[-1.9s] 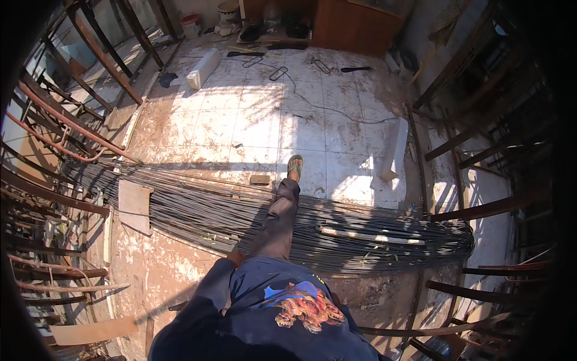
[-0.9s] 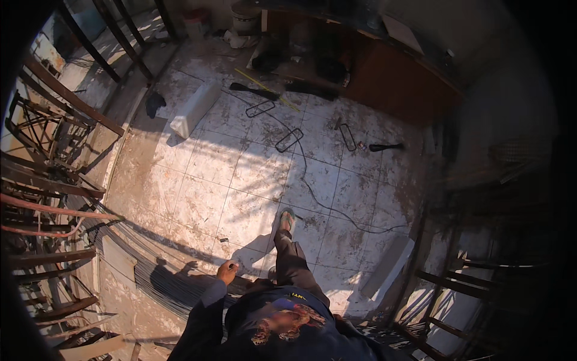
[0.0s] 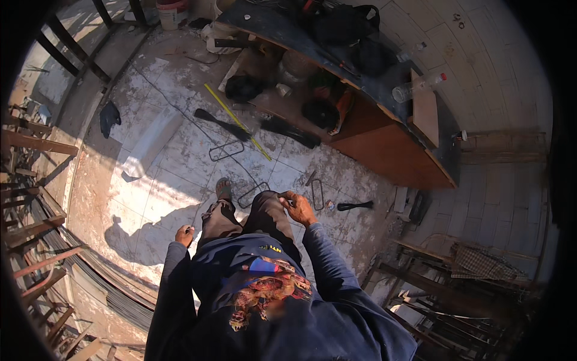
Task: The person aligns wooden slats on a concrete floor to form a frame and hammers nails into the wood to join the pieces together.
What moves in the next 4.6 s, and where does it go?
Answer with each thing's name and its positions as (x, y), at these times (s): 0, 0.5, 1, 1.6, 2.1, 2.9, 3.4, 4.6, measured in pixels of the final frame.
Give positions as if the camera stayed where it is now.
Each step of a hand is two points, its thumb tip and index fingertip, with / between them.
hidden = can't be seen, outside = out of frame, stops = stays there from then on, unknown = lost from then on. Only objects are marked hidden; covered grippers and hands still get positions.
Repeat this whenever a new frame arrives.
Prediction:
smaller black plastic bag of nails: (373, 57) (373, 57) (368, 55) (365, 58) (366, 58) (362, 66) (361, 64) (369, 62)
left hand: (193, 227)/(191, 226) (204, 169)/(201, 168) (264, 127)/(258, 123) (355, 29)/(361, 18) (335, 39)/(349, 36) (330, 46)/(336, 30) (309, 65)/(312, 51) (260, 180)/(252, 180)
right hand: (282, 196)/(285, 191) (363, 63)/(375, 62) (360, 76)/(361, 62) (364, 73)/(375, 57) (365, 72)/(376, 56) (361, 66)/(371, 63) (363, 75)/(369, 67) (379, 47)/(383, 47)

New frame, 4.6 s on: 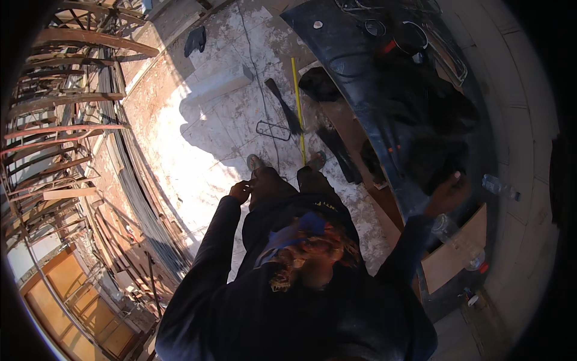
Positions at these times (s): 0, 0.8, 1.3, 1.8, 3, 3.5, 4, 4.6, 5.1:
larger black plastic bag of nails: (426, 101) (426, 101) (426, 101) (426, 101) (428, 115) (414, 112) (403, 112) (413, 126) (405, 113)
left hand: (254, 189)/(252, 184) (225, 181)/(225, 179) (219, 175)/(222, 174) (285, 121)/(290, 112) (406, 131)/(405, 95) (409, 115)/(409, 79) (395, 114)/(400, 75) (428, 122)/(443, 106) (387, 104)/(386, 91)
right hand: (453, 169)/(461, 171) (311, 176)/(320, 175) (315, 173)/(322, 173) (408, 121)/(420, 115) (420, 139)/(451, 112) (425, 125)/(425, 122) (398, 110)/(401, 89) (410, 99)/(408, 91) (403, 90)/(402, 87)

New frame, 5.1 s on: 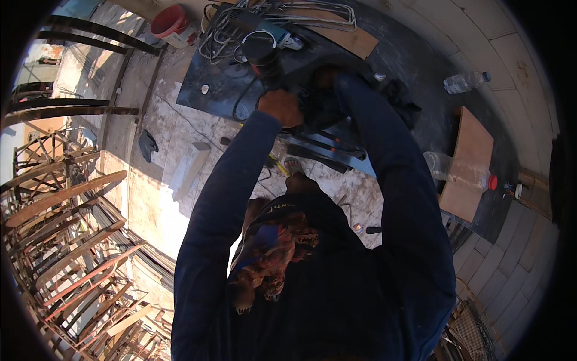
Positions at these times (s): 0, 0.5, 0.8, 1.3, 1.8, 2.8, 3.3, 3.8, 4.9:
larger black plastic bag of nails: (323, 102) (326, 99) (328, 96) (326, 96) (323, 96) (342, 111) (342, 111) (342, 111) (324, 102)
handful of long steel nails: hidden hidden hidden hidden hidden (318, 88) (313, 97) (315, 103) (295, 86)
left hand: (298, 114)/(292, 100) (302, 106)/(299, 87) (302, 101)/(301, 78) (301, 99)/(313, 57) (293, 105)/(309, 69) (302, 68)/(320, 80) (295, 77)/(320, 81) (301, 79)/(324, 87) (297, 74)/(296, 66)
right hand: (312, 80)/(311, 76) (331, 90)/(323, 79) (355, 104)/(346, 96) (329, 88)/(325, 86) (327, 79)/(324, 73) (322, 76)/(318, 78) (328, 89)/(318, 89) (320, 84)/(313, 80) (337, 103)/(329, 96)

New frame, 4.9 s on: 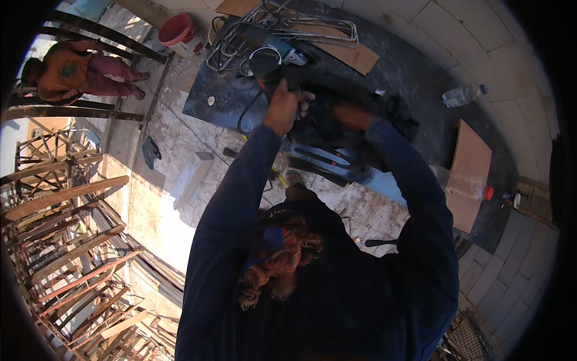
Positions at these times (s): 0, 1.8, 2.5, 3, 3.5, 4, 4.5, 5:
larger black plastic bag of nails: (326, 117) (333, 115) (333, 115) (333, 115) (331, 111) (334, 116) (320, 108) (311, 112)
handful of long steel nails: (298, 101) (302, 146) (305, 141) (297, 136) (299, 133) (311, 125) hidden hidden
left hand: (301, 90)/(301, 81) (306, 156)/(316, 132) (307, 136)/(315, 118) (287, 118)/(301, 113) (277, 115)/(303, 109) (315, 128)/(318, 114) (305, 134)/(304, 131) (294, 128)/(292, 128)
right hand: (339, 118)/(331, 111) (326, 106)/(325, 102) (336, 94)/(331, 98) (341, 99)/(334, 100) (347, 113)/(340, 104) (352, 114)/(345, 103) (337, 102)/(333, 97) (312, 108)/(311, 104)

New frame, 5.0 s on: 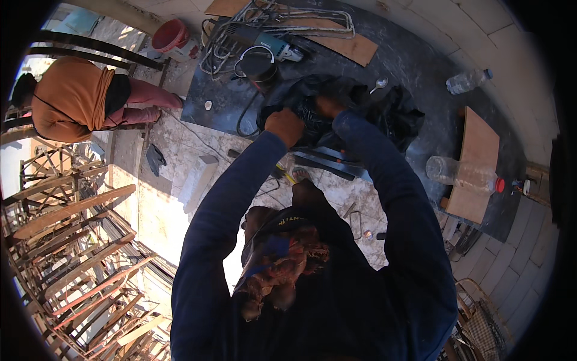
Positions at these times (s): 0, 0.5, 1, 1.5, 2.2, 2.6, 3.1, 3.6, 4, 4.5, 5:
handful of long steel nails: hidden hidden hidden hidden hidden hidden (242, 169) (292, 166) (287, 178) (264, 215) (275, 192)
left hand: (294, 127)/(292, 127) (281, 120)/(286, 117) (282, 121)/(283, 120) (283, 113)/(287, 109) (291, 123)/(312, 106) (273, 140)/(296, 120) (251, 169)/(261, 147) (286, 143)/(296, 136) (283, 158)/(293, 151) (257, 199)/(263, 192) (266, 177)/(278, 169)
right hand: (312, 104)/(311, 100) (318, 109)/(310, 100) (328, 101)/(323, 94) (318, 94)/(311, 87) (325, 82)/(318, 76) (316, 89)/(316, 87) (326, 91)/(321, 86) (341, 111)/(338, 110) (314, 94)/(314, 94) (314, 96)/(315, 96) (314, 88)/(315, 90)

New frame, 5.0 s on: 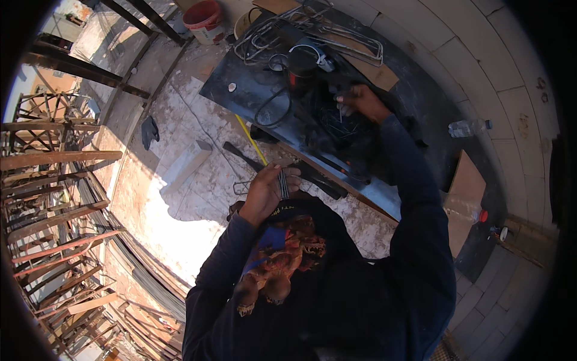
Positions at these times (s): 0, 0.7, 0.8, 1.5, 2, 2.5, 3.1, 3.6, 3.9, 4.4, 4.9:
handful of long steel nails: (282, 183) (323, 169) (319, 169) hidden hidden (310, 140) (311, 167) (251, 200) (201, 244) (191, 307) (189, 310)
left hand: (278, 166)/(290, 162) (329, 153)/(336, 144) (329, 155)/(335, 145) (335, 152)/(348, 131) (333, 156)/(342, 131) (321, 145)/(326, 129) (294, 147)/(317, 141) (228, 190)/(240, 175) (187, 233)/(190, 222) (184, 301)/(182, 295) (184, 311)/(181, 305)
right hand: (339, 99)/(338, 101) (357, 116)/(352, 111) (355, 113)/(350, 109) (363, 120)/(357, 112) (346, 112)/(355, 106) (349, 112)/(352, 107) (349, 153)/(346, 159) (262, 217)/(254, 199) (204, 251)/(201, 245) (183, 311)/(180, 313) (153, 303)/(156, 302)

